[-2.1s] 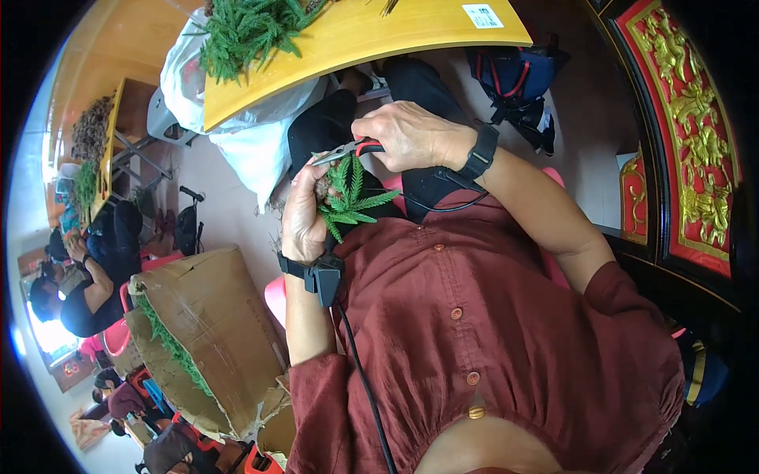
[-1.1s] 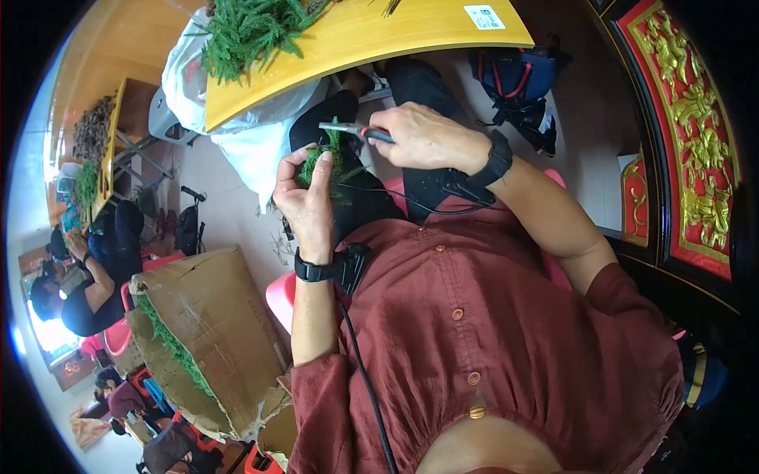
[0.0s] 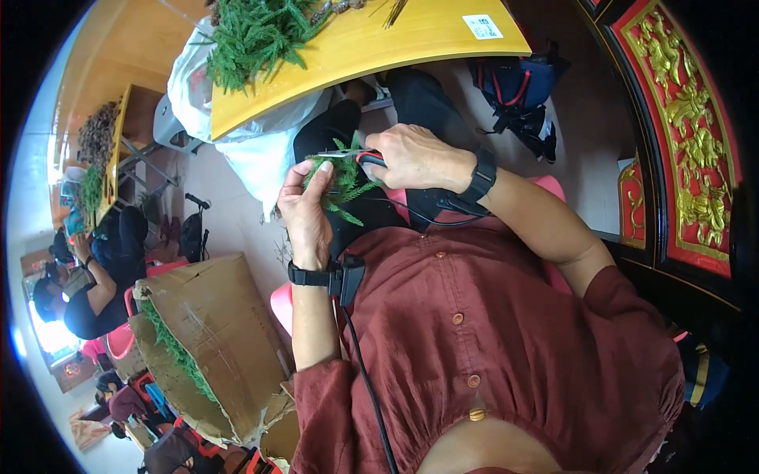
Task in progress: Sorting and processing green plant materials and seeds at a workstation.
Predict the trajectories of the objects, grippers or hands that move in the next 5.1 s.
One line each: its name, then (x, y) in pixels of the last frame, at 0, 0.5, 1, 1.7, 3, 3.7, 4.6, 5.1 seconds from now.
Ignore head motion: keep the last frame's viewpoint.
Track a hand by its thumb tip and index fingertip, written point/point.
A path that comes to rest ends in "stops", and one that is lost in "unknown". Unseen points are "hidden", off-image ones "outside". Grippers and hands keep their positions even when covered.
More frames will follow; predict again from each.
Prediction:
red-handled pliers: (358, 155) (359, 150) (359, 155) (360, 142) outside outside (456, 9) (456, 9)
green sprig with pine cone attached: (342, 182) (340, 180) (339, 179) (345, 166) outside outside hidden hidden
left hand: (324, 167)/(314, 163) (323, 168)/(314, 164) (329, 166)/(316, 163) (317, 154)/(311, 149) (292, 144)/(282, 133) outside outside outside
right hand: (374, 169)/(386, 157) (368, 169)/(381, 158) (373, 172)/(385, 163) (371, 157)/(383, 150) outside outside (358, 12)/outside (375, 19)/(367, 3)

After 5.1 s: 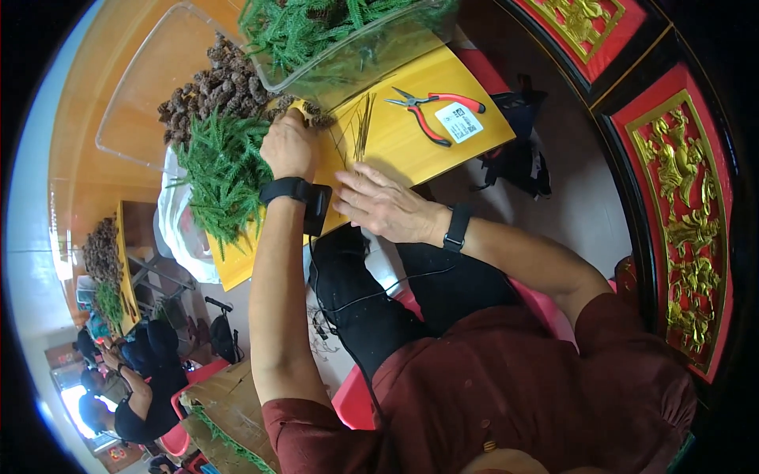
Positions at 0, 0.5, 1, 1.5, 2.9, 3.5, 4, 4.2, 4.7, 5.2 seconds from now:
small brown pine cone: (301, 118) (276, 214) (324, 289) (342, 323) (362, 320) (358, 319) (364, 324) (355, 325) (359, 328) (364, 338)
thin brown wire: hidden hidden (324, 259) (369, 427) (400, 412) (398, 407) (402, 406) (395, 408) (396, 410) (405, 418)
left hand: (304, 129)/(296, 124) (249, 249)/(244, 239) (299, 377)/(301, 358) (347, 427)/(341, 409) (386, 412)/(370, 391) (388, 408)/(371, 392) (381, 410)/(373, 397) (371, 411)/(364, 399) (375, 410)/(372, 397) (386, 432)/(384, 411)
right hand: (357, 222)/(343, 200) (338, 227)/(331, 224) (331, 262)/(329, 255) (385, 423)/(381, 424) (407, 408)/(399, 407) (409, 401)/(402, 400) (407, 403)/(401, 401) (408, 404)/(408, 402) (406, 407)/(408, 403) (413, 414)/(413, 412)

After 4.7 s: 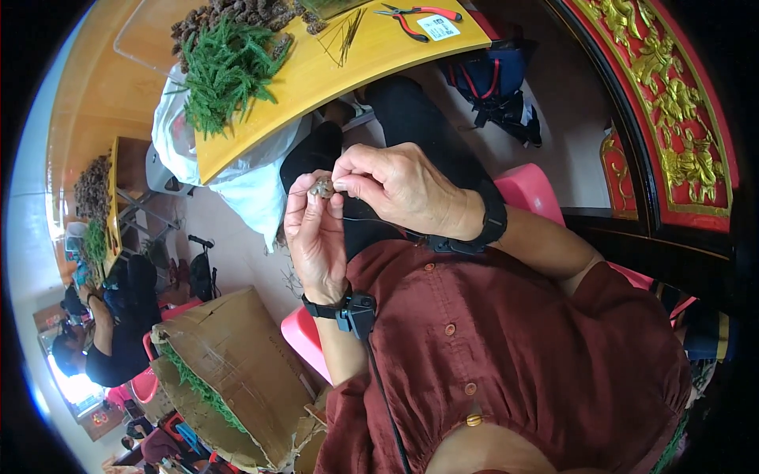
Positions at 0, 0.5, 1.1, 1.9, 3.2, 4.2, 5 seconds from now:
small brown pine cone: (323, 188) (328, 192) (329, 194) (334, 196) (339, 203) (341, 197) (347, 197)
thin brown wire: (333, 184) (342, 185) (342, 185) (345, 186) (348, 192) (348, 178) hidden
left hand: (310, 196)/(308, 177) (314, 210)/(317, 182) (315, 204)/(320, 183) (317, 200)/(328, 188) (322, 207)/(330, 197) (329, 193)/(326, 182) (344, 187)/(361, 189)
right hand: (347, 180)/(348, 172) (352, 179)/(352, 174) (355, 177)/(351, 171) (355, 178)/(355, 175) (355, 188)/(353, 181) (357, 168)/(345, 164) (348, 177)/(346, 179)

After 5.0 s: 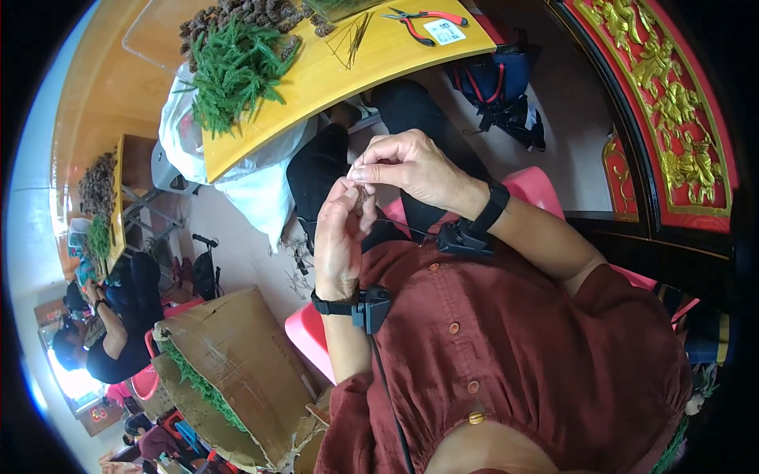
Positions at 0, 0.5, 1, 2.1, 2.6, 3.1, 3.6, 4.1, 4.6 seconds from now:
small brown pine cone: (357, 196) (349, 204) (354, 196) (351, 195) (349, 195) (351, 191) (354, 188) (355, 189) (344, 179)
thin brown wire: hidden hidden hidden hidden hidden (362, 172) (358, 163) (357, 173) (340, 162)
left hand: (355, 186)/(370, 189) (344, 199)/(350, 202) (345, 193)/(354, 194) (345, 193)/(352, 191) (341, 193)/(331, 178) (357, 187)/(332, 168) (347, 183)/(324, 166) (347, 185)/(339, 165) (339, 178)/(316, 166)
right hand: (359, 177)/(357, 178) (363, 189)/(362, 186) (368, 182)/(362, 176) (368, 185)/(360, 180) (368, 184)/(364, 180) (373, 177)/(372, 172) (381, 157)/(374, 151) (370, 176)/(361, 166) (363, 154)/(356, 150)

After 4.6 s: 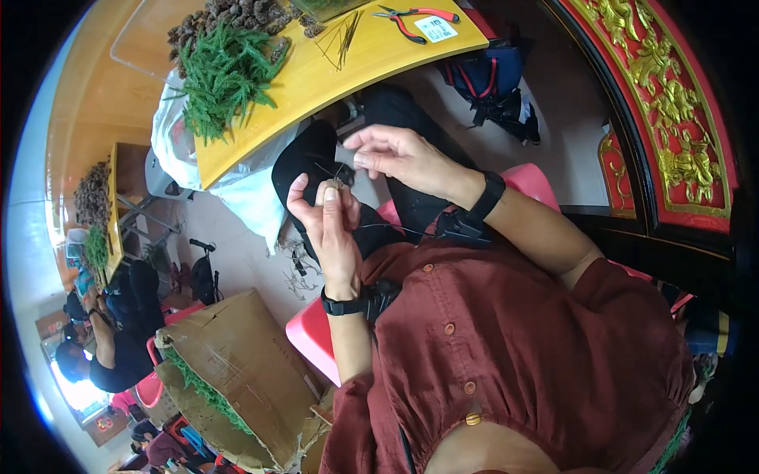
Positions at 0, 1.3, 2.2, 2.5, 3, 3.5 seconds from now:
small brown pine cone: (337, 188) (338, 130) (341, 117) (343, 129) (352, 152) (359, 204)
green fir sprig: hidden (173, 78) (145, 30) (147, 39) (239, 88) (309, 162)
left hand: (332, 188)/(308, 175) (176, 84)/(179, 82) (143, 44)/(148, 35) (144, 55)/(151, 41) (227, 141)/(222, 105) (299, 213)/(301, 176)
right hand: (356, 162)/(348, 157) (342, 110)/(341, 121) (346, 97)/(345, 106) (346, 107)/(346, 118) (354, 126)/(346, 138) (361, 172)/(357, 188)

